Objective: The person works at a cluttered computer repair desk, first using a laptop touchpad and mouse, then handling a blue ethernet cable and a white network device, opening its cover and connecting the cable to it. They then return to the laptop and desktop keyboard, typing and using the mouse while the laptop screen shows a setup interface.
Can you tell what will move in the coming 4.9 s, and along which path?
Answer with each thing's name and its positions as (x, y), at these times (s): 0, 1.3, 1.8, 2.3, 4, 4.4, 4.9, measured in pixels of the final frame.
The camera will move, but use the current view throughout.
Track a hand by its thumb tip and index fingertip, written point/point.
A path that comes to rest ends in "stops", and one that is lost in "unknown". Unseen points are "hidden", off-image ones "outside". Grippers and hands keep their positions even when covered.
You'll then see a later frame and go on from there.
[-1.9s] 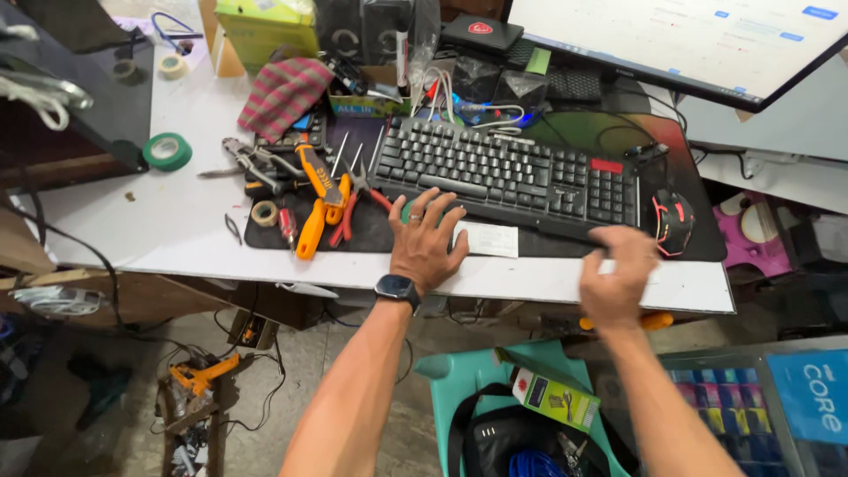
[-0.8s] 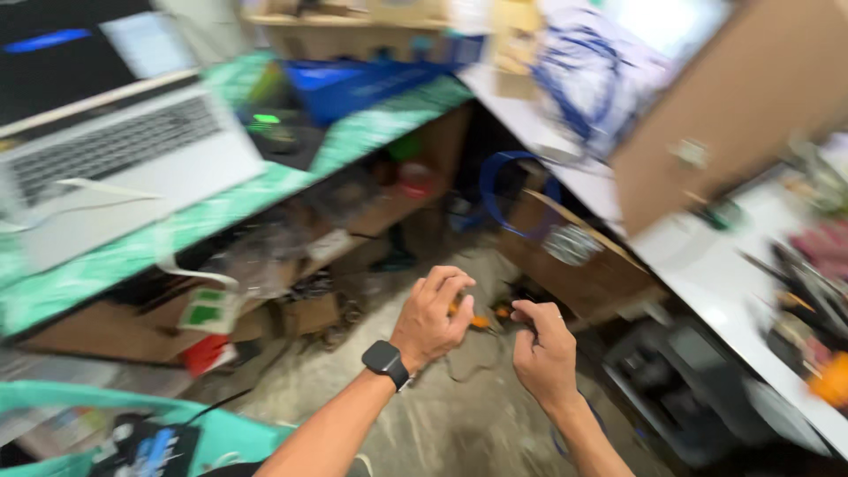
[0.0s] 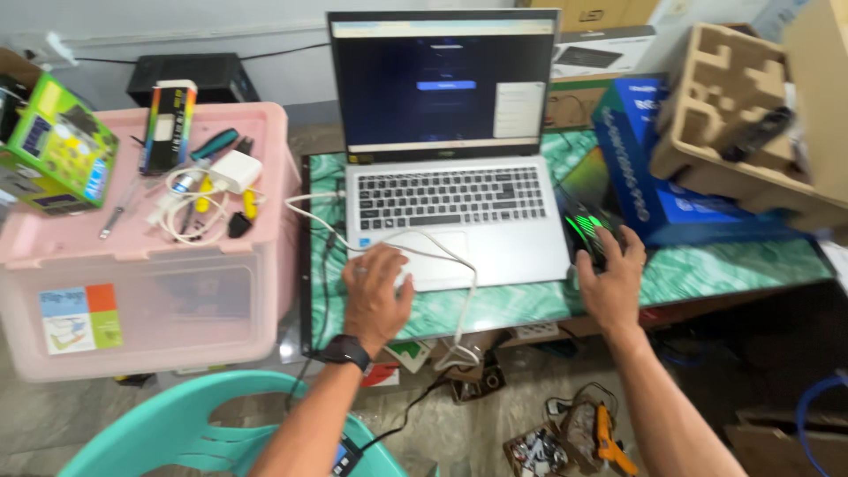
black honeycomb RGB mouse: (590, 235) (585, 218) (584, 218) (584, 219) (700, 297) hidden hidden
left hand: (409, 278)/(405, 261) (400, 269)/(387, 249) stops
right hand: (581, 255)/(599, 229) (568, 246)/(576, 220) (567, 246)/(574, 220) (566, 246)/(577, 215) outside outside outside

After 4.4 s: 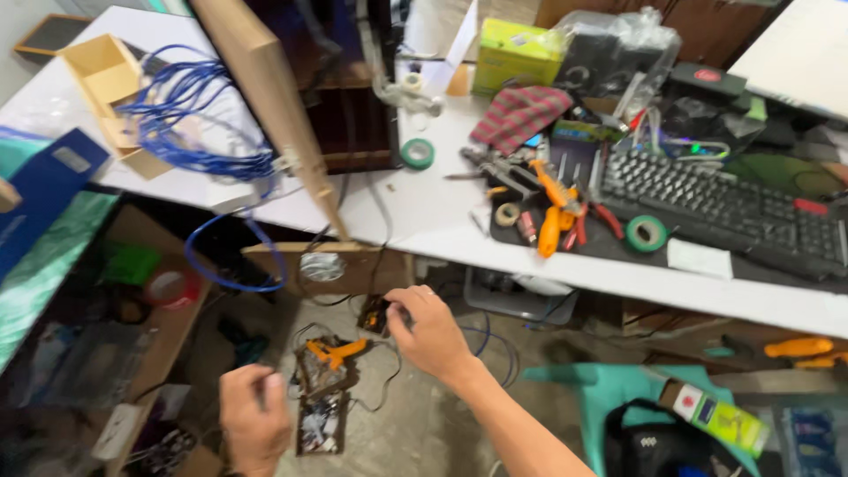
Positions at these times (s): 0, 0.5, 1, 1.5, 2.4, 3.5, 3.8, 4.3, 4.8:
gold coin: hidden hidden hidden hidden hidden hidden (455, 3) (414, 6) (376, 9)
small silvery plastic bag: (639, 99) (639, 99) (639, 99) (632, 108) (646, 161) stops
left hand: (273, 377)/(265, 373) (526, 267)/(521, 258) (578, 194)/(583, 179) (574, 116)/(596, 92) (598, 146)/(595, 153) (510, 1)/outside outside outside (389, 10)/outside
right hand: (391, 312)/(389, 299) (575, 241)/(574, 232) (638, 192)/(646, 180) (617, 129)/(618, 106) (667, 122)/(675, 116) (507, 39)/(502, 38) (463, 4)/(460, 2) outside (382, 11)/(378, 12)

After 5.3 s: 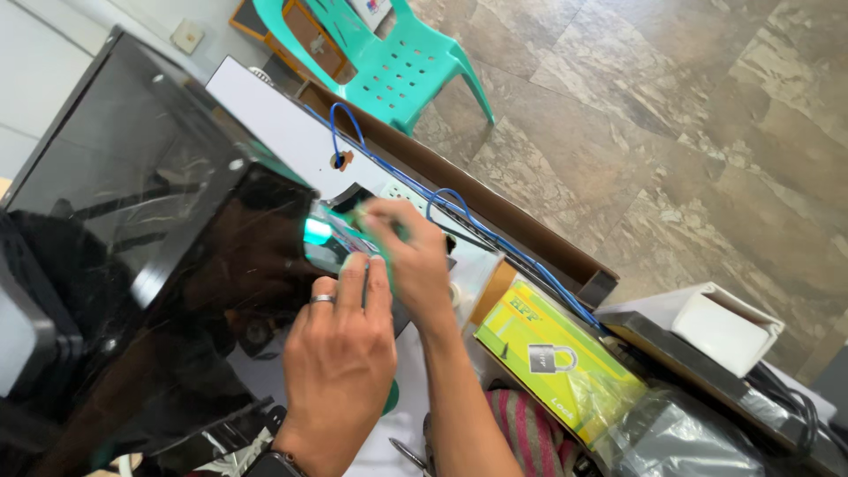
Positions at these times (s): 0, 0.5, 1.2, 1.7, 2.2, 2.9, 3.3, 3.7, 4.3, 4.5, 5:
wooden cabinet door: (46, 454) (46, 454) (46, 454) (46, 454) (46, 454) (46, 454) (10, 436) (52, 388) (81, 371) (79, 369) (82, 393)
left hand: (370, 311)/(366, 259) (351, 293)/(335, 248) (358, 299)/(349, 258) (357, 363)/(355, 321) outside outside outside/(146, 459) (166, 440)/(158, 412) (192, 423)/(191, 403) (196, 427)/(195, 406) (208, 440)/(206, 429)
right hand: (369, 220)/(367, 214) (271, 178)/(266, 164) (333, 189)/(325, 170) (397, 284)/(392, 274) (334, 421)/(332, 407) outside (217, 467)/(224, 441) (299, 359)/(307, 339) (367, 323)/(378, 333) (372, 314)/(385, 321) (234, 395)/(236, 386)

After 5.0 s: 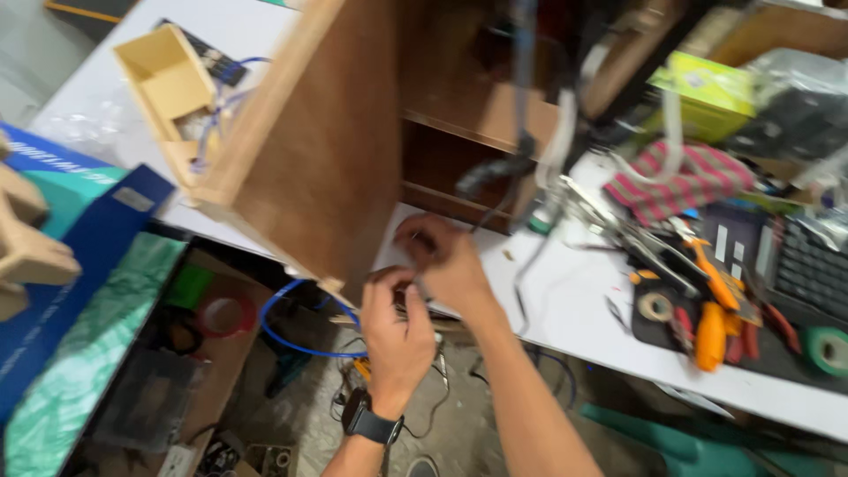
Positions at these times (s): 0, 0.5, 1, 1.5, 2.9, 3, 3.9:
gold coin: hidden (588, 330) (581, 373) hidden hidden hidden hidden
left hand: (415, 290)/(413, 274) (554, 396)/(553, 387) (411, 459)/(406, 453) outside outside outside outside
right hand: (412, 243)/(410, 234) (586, 324)/(589, 318) (488, 361)/(490, 354) outside outside outside outside

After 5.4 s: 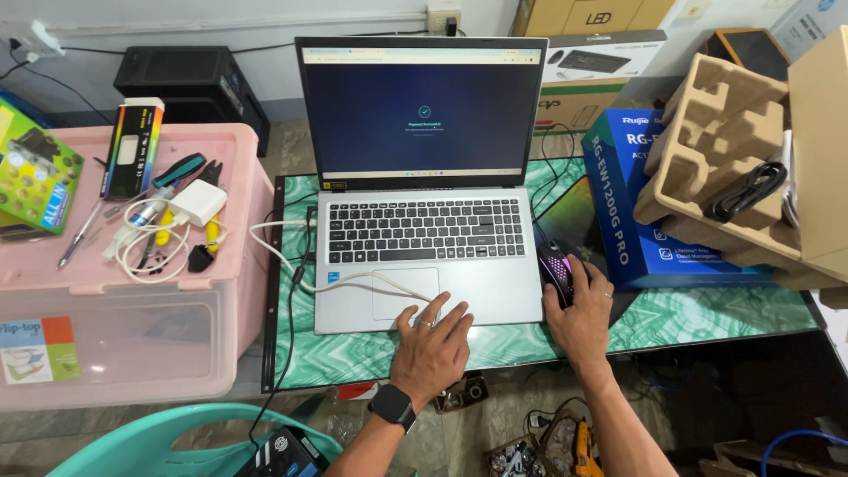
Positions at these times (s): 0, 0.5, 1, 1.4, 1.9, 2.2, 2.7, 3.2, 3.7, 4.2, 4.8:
black honeycomb RGB mouse: (558, 273) (556, 271) (558, 273) (559, 272) (558, 272) (558, 272) (567, 275) (589, 294) hidden hidden hidden
left hand: (463, 340)/(467, 319) (467, 336)/(468, 307) (467, 336)/(467, 307) (466, 336)/(466, 307) (466, 336)/(466, 309) (466, 336)/(465, 308) (464, 334)/(463, 309) (544, 398)/(548, 379) outside outside outside
right hand: (550, 288)/(572, 257) (548, 289)/(572, 257) (549, 289)/(574, 258) (549, 288)/(576, 257) (549, 288)/(577, 257) (548, 288)/(577, 256) (560, 291)/(590, 266) (639, 405)/(672, 381) outside unknown

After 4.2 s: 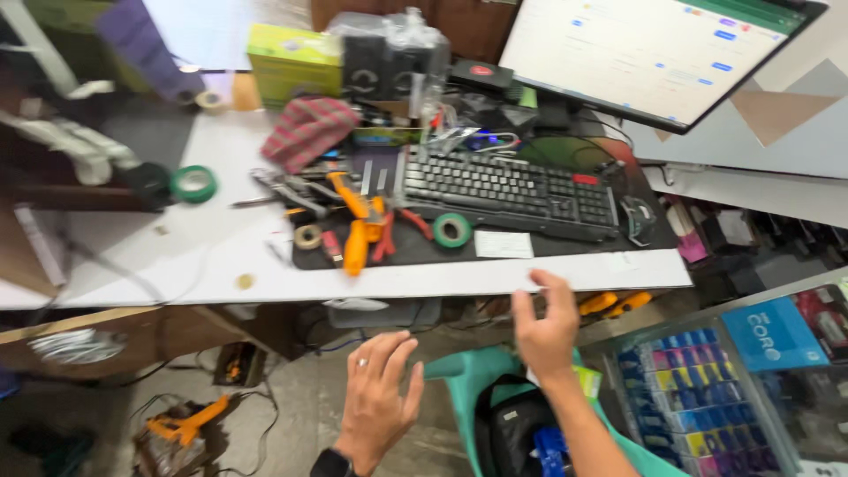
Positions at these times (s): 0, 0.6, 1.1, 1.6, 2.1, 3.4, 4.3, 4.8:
green tape roll: (452, 231) (452, 231) (452, 231) (452, 231) (452, 231) (451, 243) (452, 252) (452, 252)
left hand: (417, 365)/(409, 338) (484, 270)/(489, 248) (463, 219)/(455, 195) (462, 220)/(445, 193) (451, 213)/(430, 189) (473, 238)/(463, 234) (451, 201)/(443, 187) (452, 202)/(450, 189)
right hand: (518, 291)/(532, 272) (641, 229)/(656, 217) (621, 226)/(638, 207) stops

